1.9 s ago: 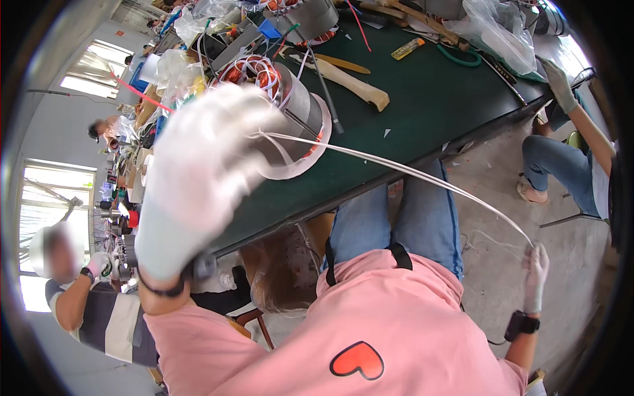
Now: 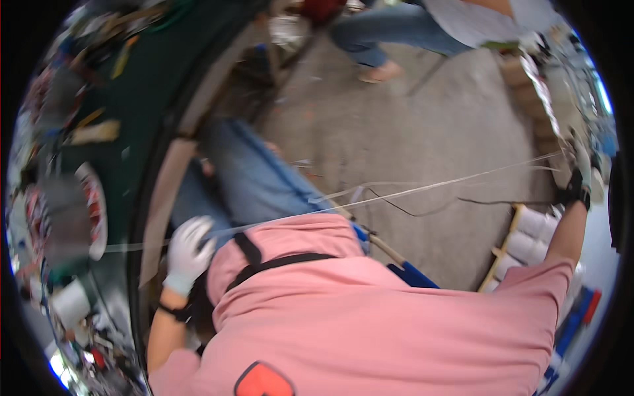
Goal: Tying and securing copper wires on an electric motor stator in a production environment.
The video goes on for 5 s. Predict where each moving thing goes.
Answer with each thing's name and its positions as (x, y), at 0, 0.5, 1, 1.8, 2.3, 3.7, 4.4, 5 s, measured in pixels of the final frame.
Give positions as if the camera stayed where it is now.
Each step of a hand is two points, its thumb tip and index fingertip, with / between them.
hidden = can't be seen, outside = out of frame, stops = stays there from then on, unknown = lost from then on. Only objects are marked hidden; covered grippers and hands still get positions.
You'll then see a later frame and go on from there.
motor stator with copper windings: (59, 218) (59, 218) (59, 218) (59, 218) (31, 216) (51, 200) (49, 213) (41, 214)
white lacing cord: (381, 198) (406, 248) (101, 210) (50, 226) (34, 218) (172, 154) (86, 255) (87, 219)
thin metal lacing needle: hidden hidden hidden (63, 224) (42, 217) (314, 19) (57, 231) hidden
left hand: (210, 241)/(209, 224) (175, 275)/(173, 268) (58, 253)/(50, 216) (36, 247)/(26, 232) (27, 225)/(23, 222) (58, 233)/(44, 226) (37, 226)/(35, 198) (53, 242)/(46, 228)

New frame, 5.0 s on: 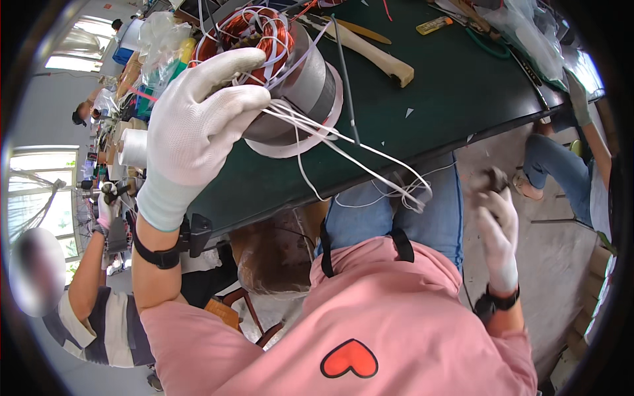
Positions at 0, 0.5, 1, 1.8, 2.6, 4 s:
white lacing cord: (347, 148) (275, 127) (320, 101) (387, 121) (345, 121) (346, 158)
left hand: (247, 115)/(261, 95) (273, 182)/(292, 165) (230, 66)/(239, 58) (220, 74)/(243, 58) (214, 80)/(235, 67) (225, 74)/(250, 59)
right hand: (478, 214)/(475, 209) (364, 133)/(305, 151) (416, 94)/(384, 103) (533, 191)/(519, 184) (419, 38)/(425, 38) (449, 153)/(433, 142)

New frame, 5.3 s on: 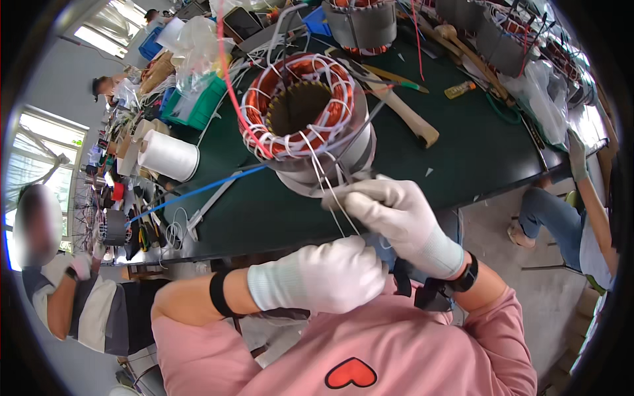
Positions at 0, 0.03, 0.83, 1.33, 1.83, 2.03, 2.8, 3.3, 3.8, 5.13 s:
white lacing cord: (332, 198) (325, 186) (321, 167) (337, 214) (402, 211) (386, 215) (384, 199) (380, 218) (377, 209) (321, 153)
thin metal lacing needle: hidden hidden (332, 229) hidden hidden hidden (356, 67) hidden hidden (325, 174)
left hand: (365, 289)/(374, 279) (363, 289)/(372, 278) (293, 177)/(303, 131) (308, 151)/(296, 133) (281, 161)/(276, 141) (283, 160)/(286, 128) (304, 166)/(298, 136) (302, 166)/(296, 137) (312, 165)/(294, 120) (293, 114)/(300, 101)
right hand: (384, 203)/(373, 209) (369, 202)/(361, 221) (331, 226)/(335, 225) (394, 251)/(384, 258) (557, 267)/(551, 261) (549, 251)/(544, 246) (360, 81)/(360, 100) (387, 28)/(387, 21) (467, 186)/(455, 166) (331, 163)/(303, 185)

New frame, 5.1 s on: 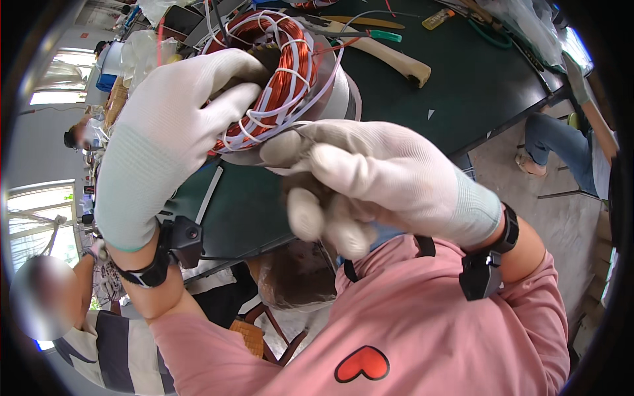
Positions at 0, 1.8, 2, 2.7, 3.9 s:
motor stator with copper windings: (277, 84) (269, 94) (283, 77) (263, 81) (277, 97)
white lacing cord: (292, 126) (410, 155) (400, 145) (293, 133) (331, 141)
thin metal lacing needle: (305, 150) hidden hidden (329, 204) hidden
left hand: (245, 90)/(251, 71) (271, 142)/(294, 115) (286, 153)/(306, 114) (308, 138)/(262, 99) (226, 116)/(239, 83)
right hand: (307, 134)/(282, 171) (521, 206)/(515, 196) (538, 175)/(533, 164) (325, 192)/(330, 193) (391, 193)/(361, 199)

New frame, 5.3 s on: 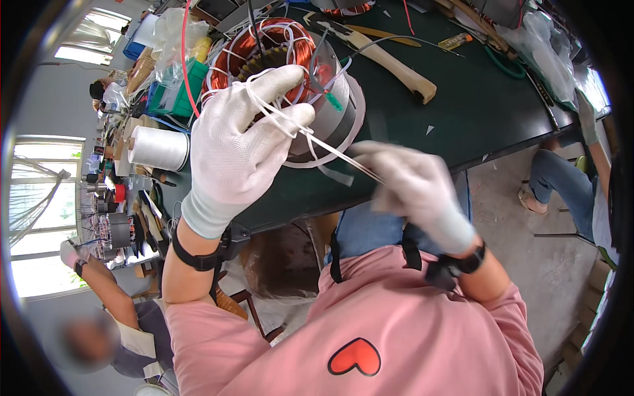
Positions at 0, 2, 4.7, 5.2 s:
motor stator with copper windings: (282, 87) (280, 90) (267, 98) (272, 90)
white lacing cord: (317, 141) (379, 157) (405, 256) (324, 152)
thin metal lacing needle: (369, 173) hidden hidden (347, 154)
left hand: (283, 129)/(311, 111) (280, 119)/(268, 103) (345, 231)/(355, 214) (284, 117)/(261, 101)
right hand: (400, 175)/(386, 179) (543, 204)/(548, 179) (557, 224)/(551, 213) (352, 189)/(329, 196)

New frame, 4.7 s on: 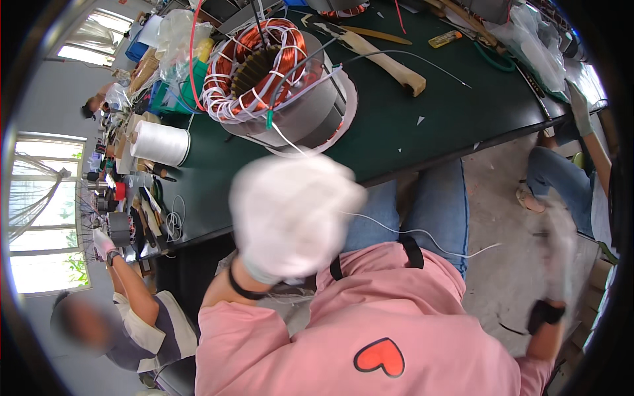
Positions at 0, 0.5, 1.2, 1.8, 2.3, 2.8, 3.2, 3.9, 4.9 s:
motor stator with copper windings: (272, 84) (277, 78) (294, 81) (280, 85) (272, 78) (276, 82) (285, 81) (268, 79) (276, 78)
white lacing cord: (396, 230) (321, 133) (301, 108) (341, 156) (337, 125) (387, 164) (337, 147) (310, 135) (340, 145)
thin metal lacing needle: hidden (341, 135) (301, 114) hidden hidden hidden hidden hidden hidden
left hand: (339, 206)/(347, 187) (286, 102)/(267, 87) (249, 58)/(268, 37) (267, 115)/(284, 100) (247, 83)/(243, 75) (231, 93)/(254, 80) (241, 90)/(263, 78) (313, 215)/(339, 189) (293, 117)/(269, 88)
right hand: (556, 217)/(549, 207) (345, 164)/(325, 173) (299, 125)/(298, 148) (406, 229)/(412, 218) (380, 188)/(388, 163) (534, 289)/(541, 276) (494, 187)/(487, 170) (442, 167)/(422, 155) (330, 189)/(335, 192)

